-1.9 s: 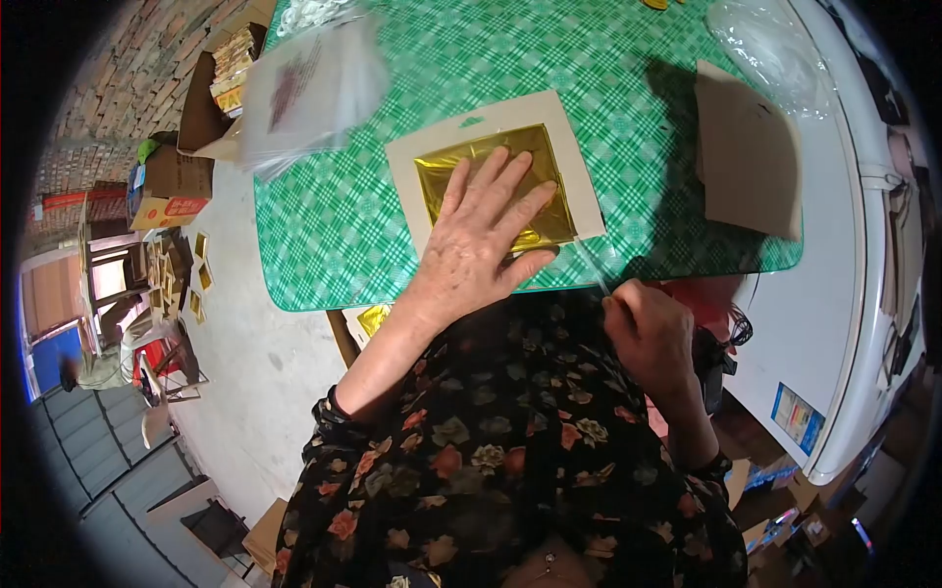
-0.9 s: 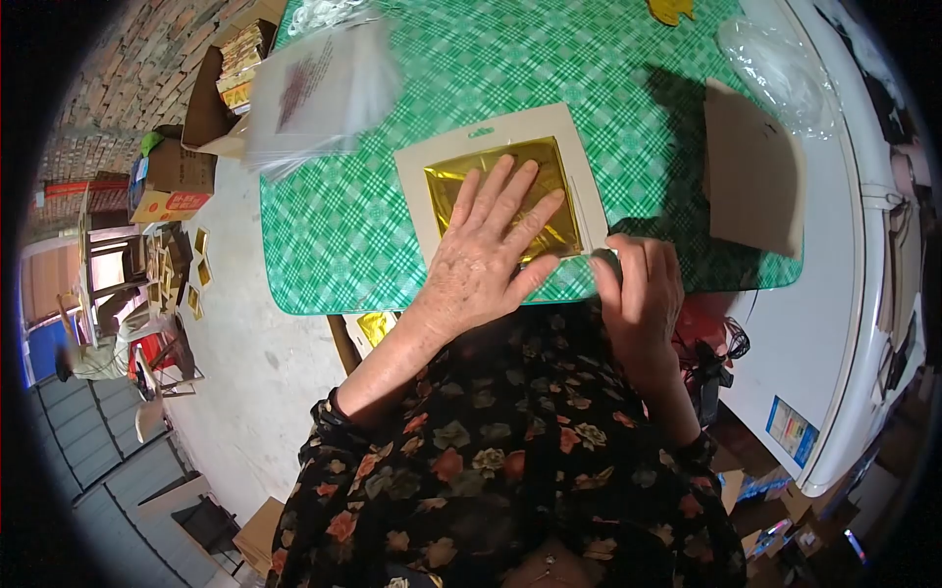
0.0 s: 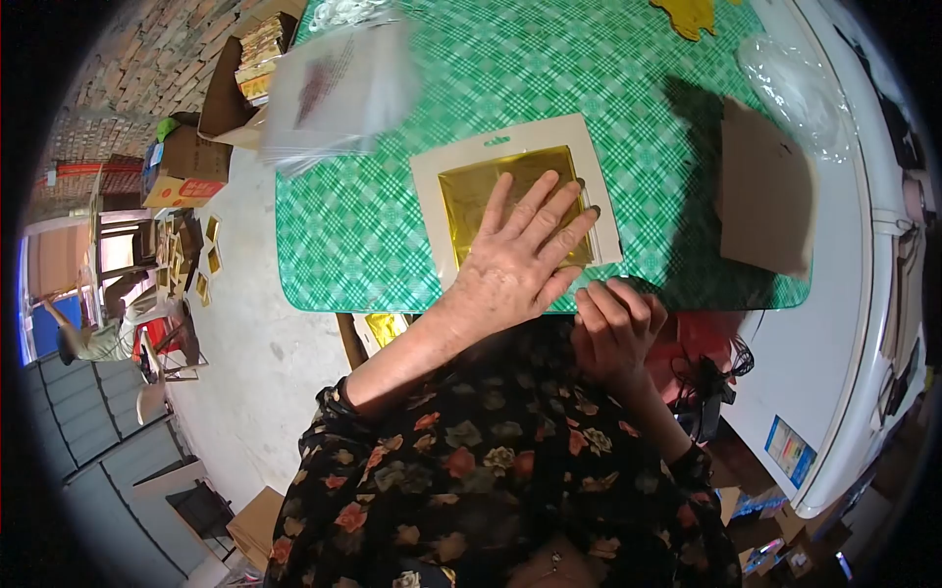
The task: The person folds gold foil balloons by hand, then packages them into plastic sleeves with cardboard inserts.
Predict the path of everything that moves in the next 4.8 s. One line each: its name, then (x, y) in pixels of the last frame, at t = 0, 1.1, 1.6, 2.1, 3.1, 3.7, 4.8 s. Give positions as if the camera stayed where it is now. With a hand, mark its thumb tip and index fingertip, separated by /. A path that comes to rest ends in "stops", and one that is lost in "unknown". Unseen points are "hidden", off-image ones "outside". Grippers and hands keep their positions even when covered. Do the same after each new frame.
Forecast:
gold balloon package with cardboard insert: (514, 203) (517, 194) (526, 191) (527, 192) (534, 187) stops
left hand: (569, 274)/(593, 215) (579, 261)/(603, 198) (587, 265)/(610, 195) (550, 257)/(573, 199) (544, 253)/(575, 206) (557, 255)/(586, 203) (583, 233)/(610, 188)
right hand: (582, 316)/(583, 294) (550, 315)/(556, 286) (551, 318)/(558, 287) (544, 319)/(557, 277) (539, 315)/(558, 276) (539, 314)/(556, 274) (637, 314)/(635, 301)

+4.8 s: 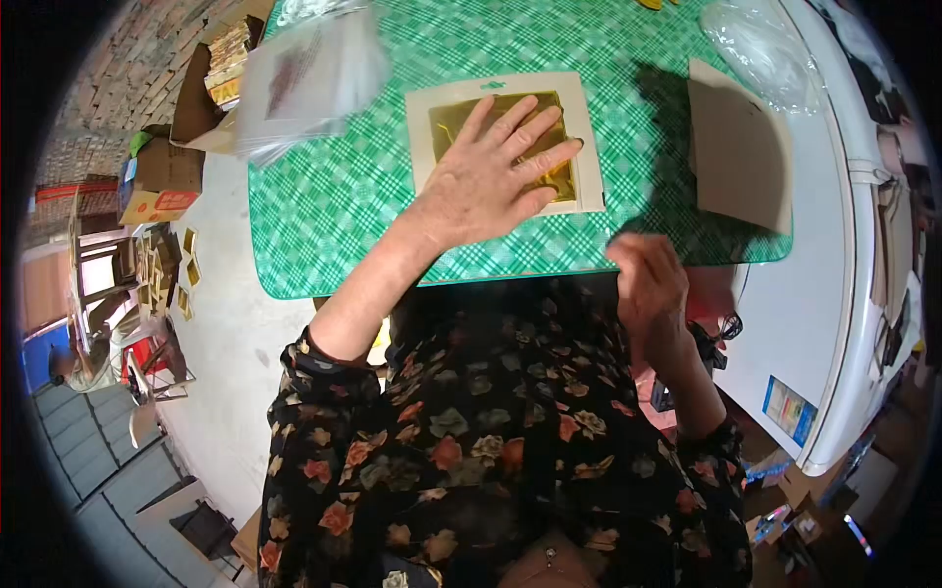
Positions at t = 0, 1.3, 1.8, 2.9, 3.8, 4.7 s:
gold balloon package with cardboard insert: (503, 146) (499, 151) (498, 166) (485, 187) (482, 199) (476, 212)
left hand: (557, 192)/(579, 146) (554, 192)/(576, 146) (550, 212)/(574, 160) (445, 294)/(450, 273) (438, 296)/(439, 280) (418, 278)/(421, 268)
right hand: (619, 269)/(615, 254) (577, 299)/(578, 293) (662, 349)/(676, 329) (574, 295)/(572, 257) (593, 308)/(584, 268) (578, 284)/(579, 280)

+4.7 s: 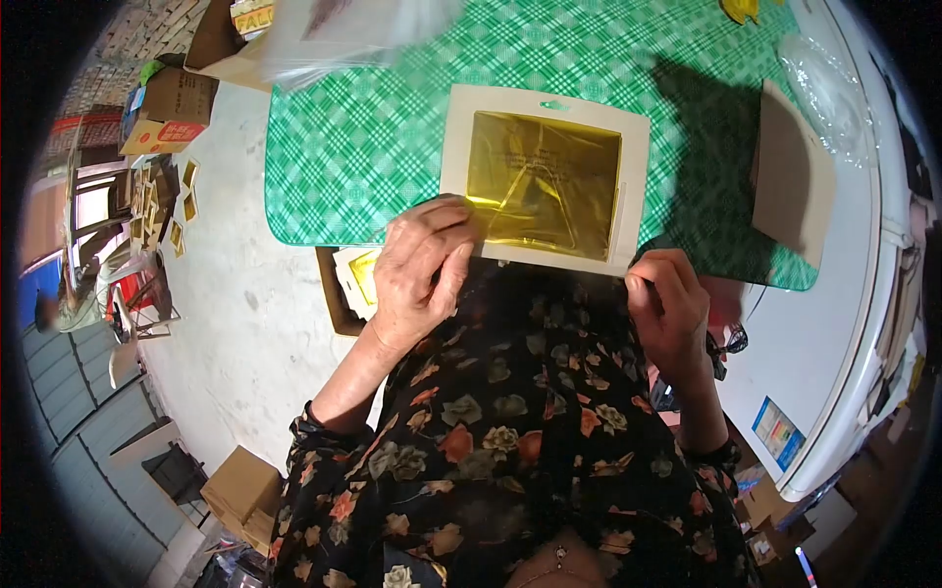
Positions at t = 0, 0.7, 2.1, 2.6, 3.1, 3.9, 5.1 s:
gold balloon package with cardboard insert: (545, 181) (538, 156) (499, 171) (500, 136) (435, 148) (241, 297) hidden
left hand: (465, 242)/(471, 231) (464, 221)/(459, 204) (436, 263)/(438, 260) (397, 238)/(382, 236) (352, 222)/(367, 225) (247, 328)/(257, 332) outside
right hand: (635, 278)/(637, 274) (624, 230)/(633, 236) (610, 221)/(615, 202) (633, 137)/(631, 135) (569, 143)/(570, 158) (545, 118)/(549, 112) outside

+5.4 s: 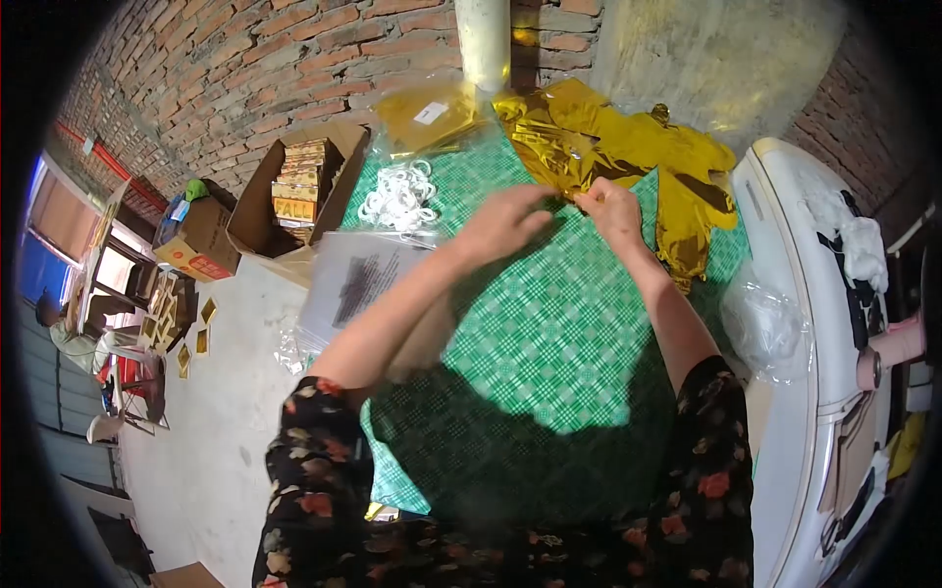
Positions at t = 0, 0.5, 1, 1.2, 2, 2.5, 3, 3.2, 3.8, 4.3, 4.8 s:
clear plastic bag with white label: (427, 116) (427, 116) (427, 113) (427, 113) (379, 197) (320, 416) (341, 479) (339, 472) (344, 536) (335, 570) (324, 576)
gold foil letter balloon: (427, 119) (427, 119) (429, 116) (430, 116) (362, 194) (327, 440) (340, 495) (342, 488) (338, 551) outside (316, 582)
left hand: (549, 219)/(553, 192) (566, 216)/(563, 194) (447, 150)/(435, 121) (441, 147)/(435, 127) (281, 204)/(312, 197) (249, 412)/(280, 368) (285, 430)/(299, 417) (296, 425)/(259, 381) (328, 481)/(322, 463) (309, 511)/(295, 510) (263, 526)/(274, 512)
right hand: (577, 196)/(592, 201) (583, 191)/(591, 190) (588, 209)/(588, 205) (588, 210)/(588, 204) (505, 243)/(496, 227) (363, 458)/(383, 434) (375, 455)/(361, 450) (370, 466)/(372, 461) (354, 523)/(374, 514) (328, 540)/(349, 535) (333, 549)/(361, 539)

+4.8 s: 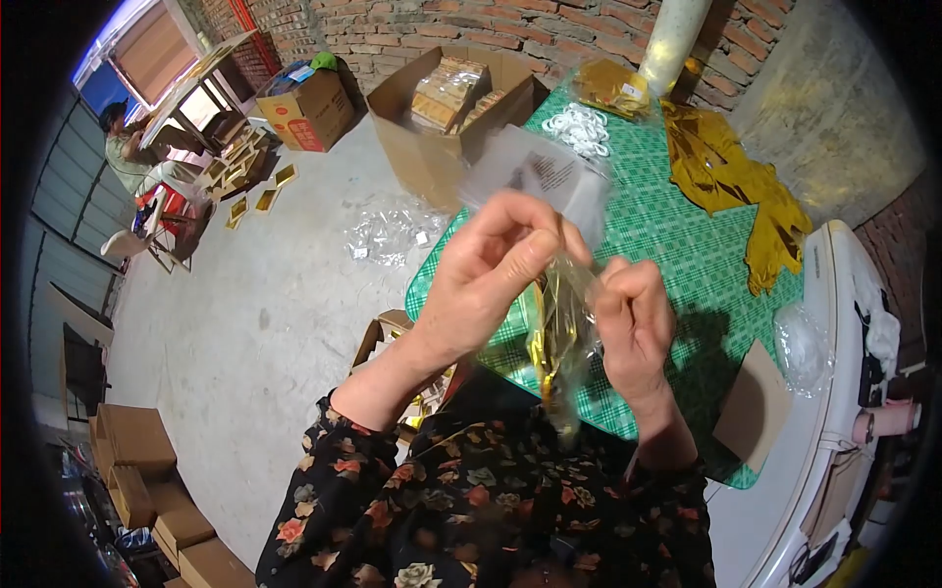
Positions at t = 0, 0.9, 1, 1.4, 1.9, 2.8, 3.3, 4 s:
clear plastic bag with white label: (562, 326) (513, 314) (514, 313) (534, 319) (503, 301) (522, 272) (512, 306) (512, 311)
gold foil letter balloon: (555, 331) (501, 325) (496, 324) (531, 329) (499, 279) (516, 272) (491, 273) (507, 302)
left hand: (546, 239)/(554, 236) (504, 239)/(493, 232) (504, 238)/(486, 222) (489, 349)/(494, 318) (453, 250)/(447, 232) (500, 241)/(491, 233) (493, 355)/(491, 336) (530, 329)/(517, 335)
right hand: (586, 298)/(605, 300) (525, 351)/(537, 350) (529, 362)/(533, 356) (571, 335)/(585, 329) (500, 448)/(497, 426) (530, 301)/(547, 265) (567, 276)/(567, 266) (587, 377)/(583, 371)

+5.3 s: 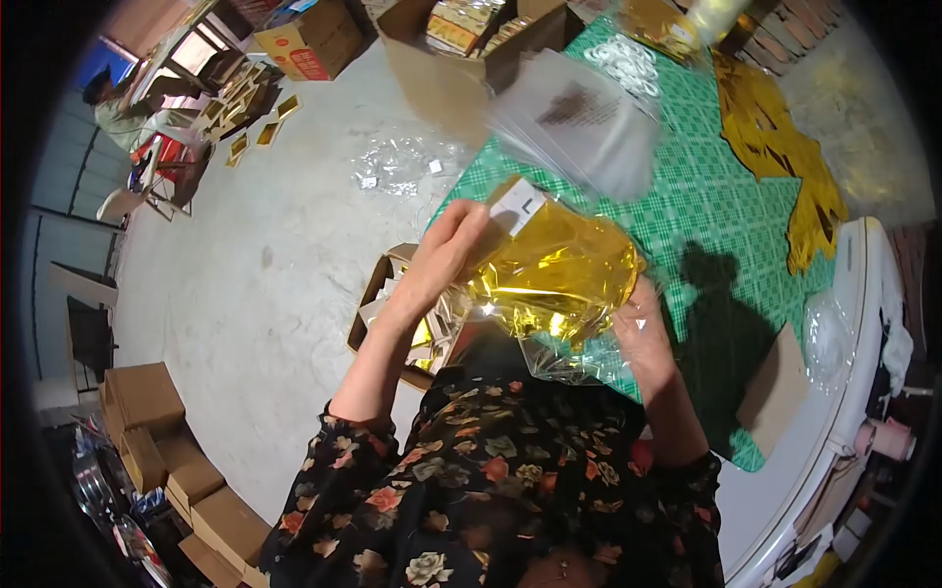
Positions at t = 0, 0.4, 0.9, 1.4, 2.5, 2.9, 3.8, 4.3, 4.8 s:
clear plastic bag with white label: (553, 276) (488, 215) (442, 163) (390, 135) hidden hidden hidden hidden hidden
gold foil letter balloon: (552, 266) (496, 214) (540, 156) (729, 213) (722, 308) (723, 303) (711, 284) (717, 276) (716, 274)
left hand: (486, 214)/(486, 223) (416, 142)/(426, 162) (373, 119)/(382, 132) (301, 122)/(297, 135) (663, 325)/(709, 300) (674, 325)/(712, 299) (700, 227)/(687, 223) (726, 210)/(718, 198) (728, 188)/(722, 191)
right hand: (599, 289)/(587, 263) (554, 225)/(543, 208) (624, 190)/(613, 160) (794, 280)/(786, 252) (746, 375)/(731, 369) (742, 368)/(733, 390) (719, 334)/(754, 305) (684, 361)/(747, 324) (683, 369)/(740, 329)

